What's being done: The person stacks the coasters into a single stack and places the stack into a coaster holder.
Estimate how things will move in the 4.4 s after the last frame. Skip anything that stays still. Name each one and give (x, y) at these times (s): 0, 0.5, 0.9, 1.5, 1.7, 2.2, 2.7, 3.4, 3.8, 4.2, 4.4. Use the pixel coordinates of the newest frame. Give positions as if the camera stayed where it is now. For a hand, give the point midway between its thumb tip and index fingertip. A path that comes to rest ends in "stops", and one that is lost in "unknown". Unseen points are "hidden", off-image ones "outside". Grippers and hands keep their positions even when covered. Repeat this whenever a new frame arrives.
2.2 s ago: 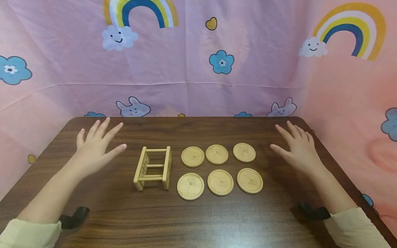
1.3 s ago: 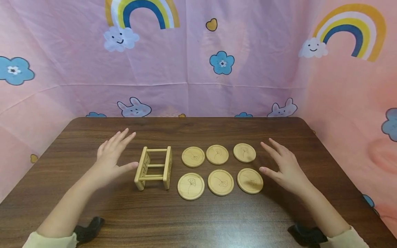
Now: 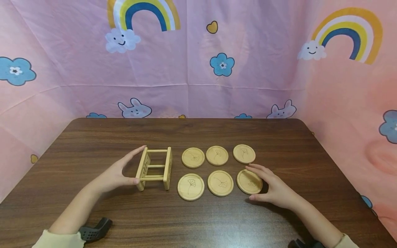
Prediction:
round bamboo coaster: (250, 181) (250, 181) (250, 181) (250, 182) (250, 183) (250, 180) (243, 180) (231, 182) (226, 182) (223, 181) (222, 181)
right hand: (241, 182) (239, 185) (239, 183) (240, 184) (240, 183) (239, 182) (233, 182) (220, 183) (216, 184) (212, 184) (211, 184)

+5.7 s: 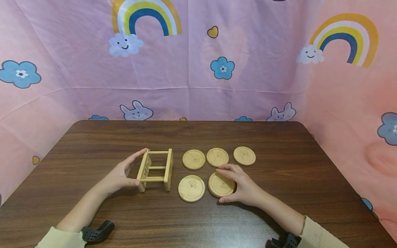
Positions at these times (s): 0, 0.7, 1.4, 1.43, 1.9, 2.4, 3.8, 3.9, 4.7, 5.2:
round bamboo coaster: (192, 188) (192, 188) (192, 188) (192, 188) (192, 188) (192, 188) (193, 186) (194, 186) (207, 182) (215, 181)
right hand: (211, 186) (201, 186) (190, 188) (190, 188) (187, 188) (184, 190) (184, 188) (185, 187) (198, 184) (206, 182)

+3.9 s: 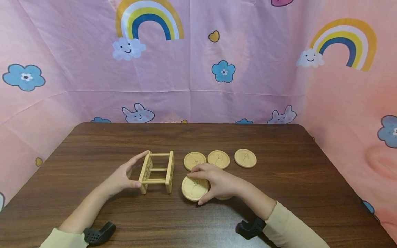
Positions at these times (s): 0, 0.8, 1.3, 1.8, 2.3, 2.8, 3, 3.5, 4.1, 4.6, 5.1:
round bamboo coaster: (195, 188) (208, 185) (216, 183) (222, 182) stops
right hand: (187, 189) (199, 186) (207, 185) (213, 184) stops

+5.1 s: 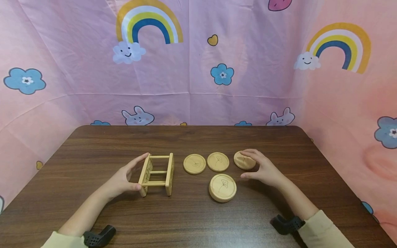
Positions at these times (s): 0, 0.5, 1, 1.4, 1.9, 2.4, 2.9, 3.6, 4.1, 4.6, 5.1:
round bamboo coaster: (244, 160) (244, 160) (244, 160) (244, 160) (245, 160) (246, 161) (246, 160) (244, 160) (244, 162) (242, 164) (239, 170)

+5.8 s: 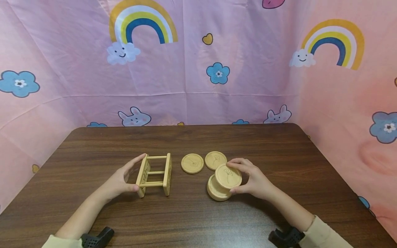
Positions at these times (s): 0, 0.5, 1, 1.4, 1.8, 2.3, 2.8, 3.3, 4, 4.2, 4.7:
round bamboo coaster: (228, 176) (225, 180) (222, 183) stops
right hand: (222, 178) (218, 182) (215, 185) (214, 185) (214, 186) (214, 186) (220, 173) (225, 160) (214, 159) (213, 158) (211, 160)

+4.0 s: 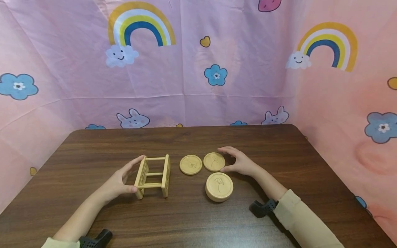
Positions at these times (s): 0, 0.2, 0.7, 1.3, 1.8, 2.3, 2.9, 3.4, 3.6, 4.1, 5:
round bamboo coaster: (214, 162) (214, 162) (214, 162) (215, 162) (215, 161) (217, 157) (221, 156) (219, 163) (219, 167) (220, 175) (220, 183)
right hand: (213, 160) (211, 160) (209, 162) (209, 162) (210, 160) (212, 158) (215, 157) (214, 164) (214, 167) (215, 176) (215, 185)

